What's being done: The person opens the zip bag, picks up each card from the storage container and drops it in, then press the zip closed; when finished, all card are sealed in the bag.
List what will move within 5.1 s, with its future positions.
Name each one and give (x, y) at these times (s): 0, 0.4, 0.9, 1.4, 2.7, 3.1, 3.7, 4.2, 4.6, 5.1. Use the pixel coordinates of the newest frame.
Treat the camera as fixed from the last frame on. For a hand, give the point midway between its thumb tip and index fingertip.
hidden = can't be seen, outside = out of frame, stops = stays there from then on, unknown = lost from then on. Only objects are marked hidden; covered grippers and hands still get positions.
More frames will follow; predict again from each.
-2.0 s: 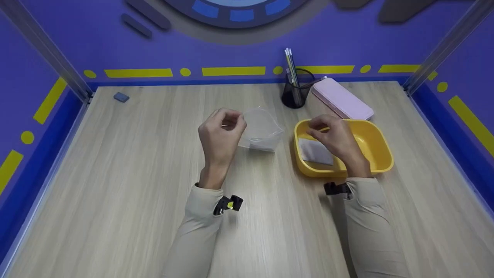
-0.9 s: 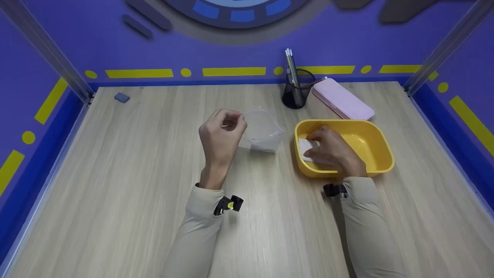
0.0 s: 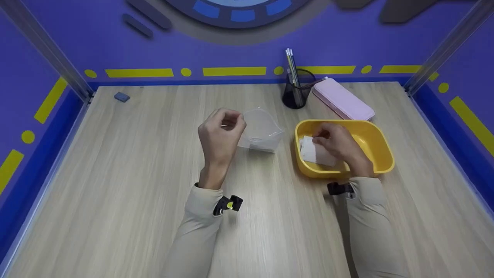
white card: (318, 152) (321, 152) (321, 148) (318, 141) (313, 122) (312, 116) (308, 107) (305, 104) (299, 103) (281, 99)
right hand: (316, 142) (319, 139) (321, 134) (325, 129) (331, 116) (334, 113) (336, 108) (336, 107) (331, 106) (314, 103)

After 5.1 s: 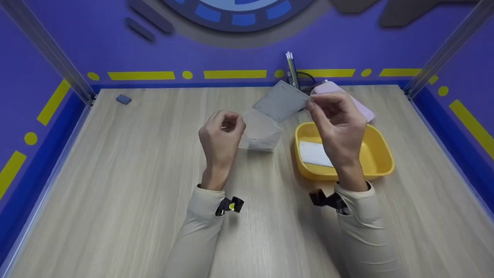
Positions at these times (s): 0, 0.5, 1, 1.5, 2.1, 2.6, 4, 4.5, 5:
white card: (281, 102) (273, 108) (269, 117) (266, 127) (265, 132) hidden hidden hidden hidden
right hand: (313, 106) (301, 110) (295, 117) (287, 124) (285, 129) (286, 132) (306, 134) (308, 141) (309, 150)

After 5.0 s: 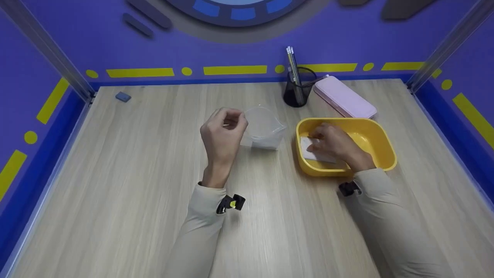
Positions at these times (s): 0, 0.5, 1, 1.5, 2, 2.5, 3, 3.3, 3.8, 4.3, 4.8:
white card: (317, 151) (318, 150) (320, 149) (320, 144) (317, 134) (307, 121) (297, 113) (297, 101) hidden hidden hidden
right hand: (311, 146) (312, 146) (314, 140) (319, 130) (324, 116) (324, 110) (324, 109) (329, 109) (321, 114) (303, 120) (291, 126)

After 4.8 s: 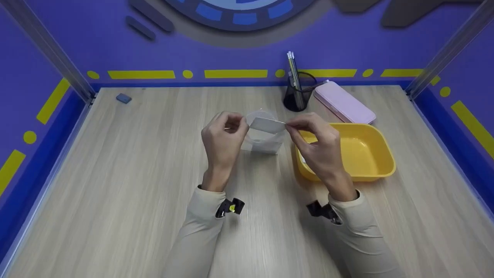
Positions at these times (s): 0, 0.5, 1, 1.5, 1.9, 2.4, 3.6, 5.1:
white card: (303, 161) (303, 161) (303, 161) (303, 161) (303, 161) (303, 161) (303, 161) (322, 155)
right hand: (291, 130) (287, 133) (286, 135) (290, 133) (302, 128) (307, 129) (309, 141) (314, 148)

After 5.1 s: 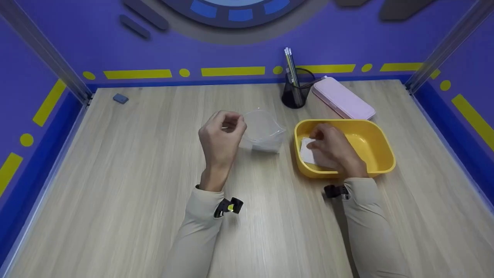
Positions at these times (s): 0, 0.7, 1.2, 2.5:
white card: (316, 152) (318, 146) (317, 138) (319, 126)
right hand: (313, 145) (316, 135) (320, 126) (329, 114)

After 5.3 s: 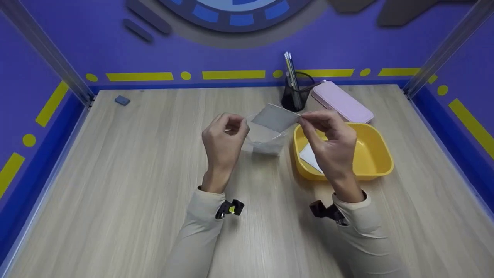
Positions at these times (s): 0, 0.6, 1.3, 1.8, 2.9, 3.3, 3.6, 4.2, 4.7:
white card: (276, 118) (267, 129) (267, 136) hidden hidden hidden hidden hidden hidden
right hand: (305, 124) (288, 130) (288, 135) (302, 129) (312, 140) (314, 144) (314, 150) (315, 153) (317, 149)

